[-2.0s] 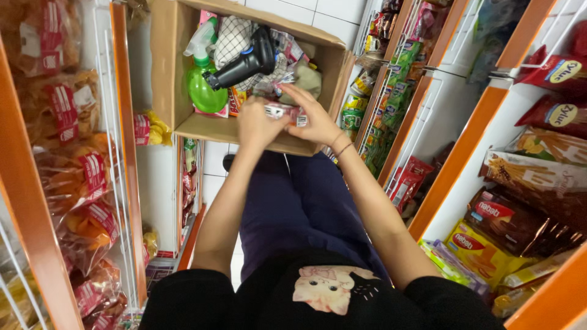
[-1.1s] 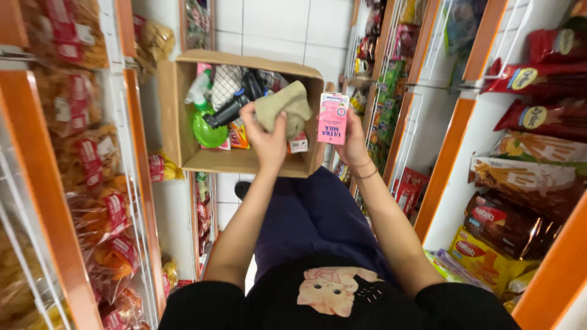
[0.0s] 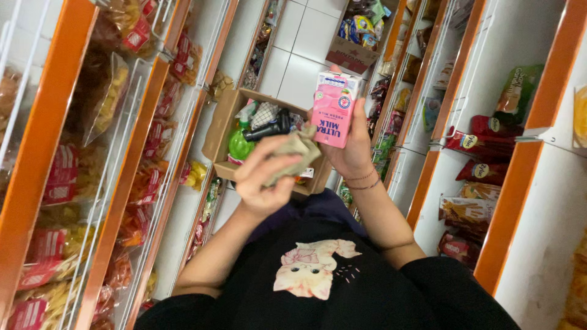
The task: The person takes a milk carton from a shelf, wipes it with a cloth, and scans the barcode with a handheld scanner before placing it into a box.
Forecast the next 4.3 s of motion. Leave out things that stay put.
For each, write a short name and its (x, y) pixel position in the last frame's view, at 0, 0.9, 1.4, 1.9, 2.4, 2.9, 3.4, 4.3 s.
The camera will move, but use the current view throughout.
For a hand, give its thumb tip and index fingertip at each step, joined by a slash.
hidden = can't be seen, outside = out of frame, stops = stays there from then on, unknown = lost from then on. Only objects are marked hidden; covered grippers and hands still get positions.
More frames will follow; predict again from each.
pink milk carton: (334, 110) (302, 119) (286, 144) (296, 123) (316, 137) (355, 113) (343, 130) (330, 141)
olive green cloth: (293, 154) (267, 124) (261, 107) (258, 111) (271, 129) (290, 135) (291, 143) (291, 143)
black handheld barcode scanner: (271, 127) (271, 127) (271, 127) (271, 127) (271, 127) (271, 127) (271, 129) (292, 147)
left hand: (296, 169)/(297, 152) (289, 149)/(275, 137) (253, 136)/(249, 95) (285, 124)/(263, 93) (290, 143)/(276, 124) (297, 145)/(293, 133) (287, 138)/(284, 130) (260, 127)/(259, 116)
right hand: (365, 99)/(332, 73) (303, 134)/(295, 111) (308, 145)/(294, 118) (295, 136)/(287, 112) (339, 143)/(315, 116) (376, 116)/(347, 97) (351, 133)/(342, 118) (333, 141)/(340, 124)

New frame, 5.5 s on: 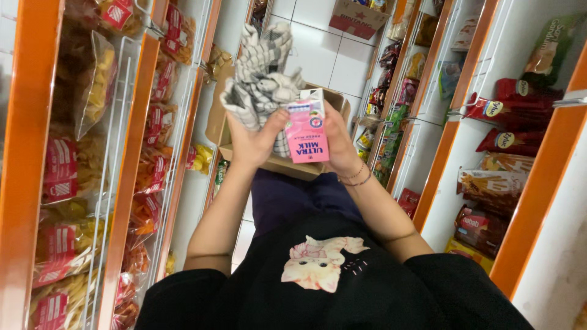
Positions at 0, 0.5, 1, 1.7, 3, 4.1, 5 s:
pink milk carton: (306, 128) (321, 115) (334, 103) (329, 136) (335, 111) (347, 87) (341, 82)
white checkered cloth: (261, 81) (323, 104) (293, 100) (291, 105) (283, 106) (280, 111) (280, 111)
black handheld barcode scanner: (300, 133) (300, 133) (300, 133) (300, 133) (300, 133) (289, 117) (307, 160)
left hand: (283, 112)/(250, 80) (331, 119)/(307, 86) (313, 128)/(304, 107) (303, 104)/(302, 95) (286, 125)/(270, 98) (299, 136)/(281, 119) (317, 180)/(302, 153)
right hand: (330, 120)/(299, 102) (301, 129)/(309, 96) (371, 81)/(327, 70) (291, 142)/(344, 117) (352, 110)/(330, 112) (344, 93)/(344, 66) (356, 81)/(340, 38)

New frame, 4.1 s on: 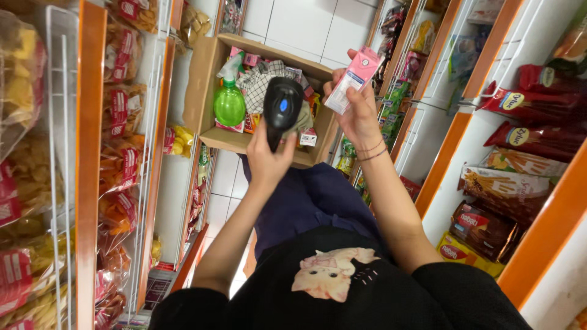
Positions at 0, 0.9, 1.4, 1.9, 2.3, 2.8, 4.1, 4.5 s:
pink milk carton: (354, 81) (349, 82) (346, 76) (331, 109) (300, 111) outside hidden hidden
black handheld barcode scanner: (281, 110) (305, 181) (262, 125) (261, 72) (252, 76) stops
left hand: (293, 134)/(272, 114) (317, 205)/(299, 174) (274, 154)/(258, 133) (263, 97)/(251, 74) (268, 120)/(266, 91) outside unknown
right hand: (350, 90)/(350, 51) (370, 84)/(350, 20) (367, 71)/(347, 23) (343, 124)/(329, 70) (301, 140)/(304, 73) (111, 310)/(25, 283) unknown

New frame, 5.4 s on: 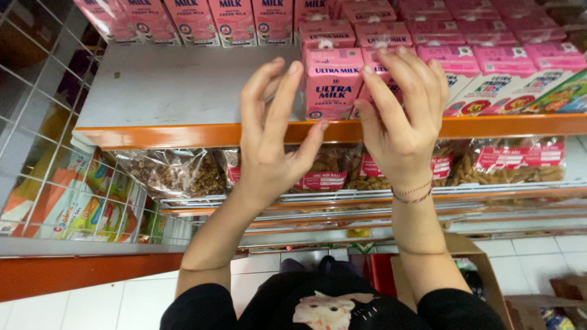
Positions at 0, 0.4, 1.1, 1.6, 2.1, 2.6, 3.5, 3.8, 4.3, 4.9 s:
olive green cloth: (447, 328) (447, 328) (447, 328) (447, 328) (447, 328) (447, 328) outside outside outside outside
left hand: (319, 119)/(294, 75) (355, 204)/(348, 193) (488, 310)/(501, 306) outside outside outside outside outside outside outside
right hand: (357, 96)/(366, 72) (391, 167)/(403, 165) outside outside outside outside outside outside outside outside

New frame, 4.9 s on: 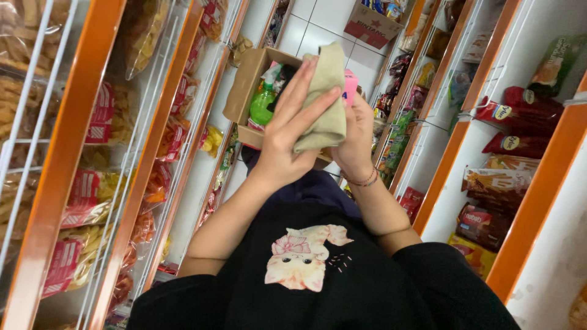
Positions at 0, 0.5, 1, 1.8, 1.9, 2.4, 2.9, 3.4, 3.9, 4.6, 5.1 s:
pink milk carton: (349, 90) (248, 5) outside (270, 6) outside outside (370, 44) (366, 49) (368, 49) (375, 49) (369, 89)
olive green cloth: (323, 99) (253, 101) (225, 68) (287, 66) (301, 74) (310, 127) (328, 116) stops
white checkered cloth: (304, 94) (304, 94) (304, 94) (304, 94) (304, 94) (304, 94) (304, 94) (309, 80) (360, 87) (313, 108) (342, 71)
left hand: (326, 131)/(332, 90) (243, 106)/(250, 84) (198, 60)/(224, 55) (291, 78)/(297, 56) (301, 97)/(307, 83) (313, 119)/(317, 114) (313, 118)/(307, 97) (299, 91)/(297, 73) (352, 132)/(361, 92) (307, 136)/(299, 106) (342, 130)/(322, 72)
right hand: (342, 97)/(327, 85) (333, 66)/(328, 51) (306, 81)/(301, 63) (329, 82)/(316, 66) (359, 76)/(340, 63) (391, 98)/(370, 84) (366, 131)/(370, 119) (354, 131)/(356, 121) (356, 118)/(345, 102) (381, 85)/(342, 61) (350, 110)/(351, 83)

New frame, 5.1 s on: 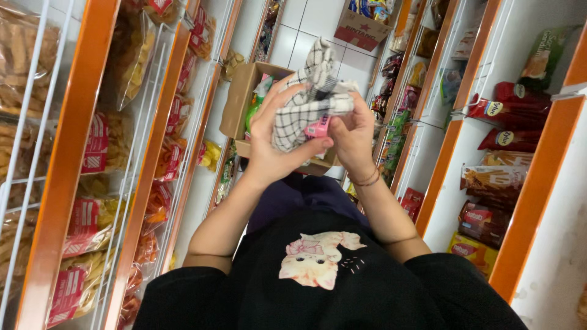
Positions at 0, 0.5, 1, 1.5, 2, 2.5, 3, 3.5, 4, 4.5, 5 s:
pink milk carton: (320, 127) (355, 94) (358, 112) (356, 120) (342, 135) (345, 125) (348, 105) (347, 107) (342, 128) (327, 120) (258, 137)
white checkered cloth: (310, 99) (335, 135) (299, 121) (306, 117) (297, 126) stops
black handheld barcode scanner: (279, 91) (279, 91) (279, 91) (279, 91) (282, 92) (296, 95) (310, 141) (299, 131) (292, 101) (284, 97) hidden
left hand: (328, 142)/(304, 89) (341, 165)/(344, 144) (312, 133)/(299, 97) (311, 120)/(293, 107) (290, 111)/(274, 95) (300, 109)/(286, 95) (307, 160)/(303, 144) (296, 154)/(292, 139) (286, 120)/(281, 99) (313, 144)/(312, 113) (259, 181)/(231, 143)
right hand: (336, 121)/(336, 94) (382, 97)/(337, 75) (319, 126)/(354, 87) (347, 121)/(368, 103) (334, 134)/(350, 121) (337, 125)/(353, 113) (340, 103)/(354, 92) (339, 105)/(354, 95) (335, 127)/(347, 116) (332, 135)/(340, 103) (270, 156)/(275, 109)

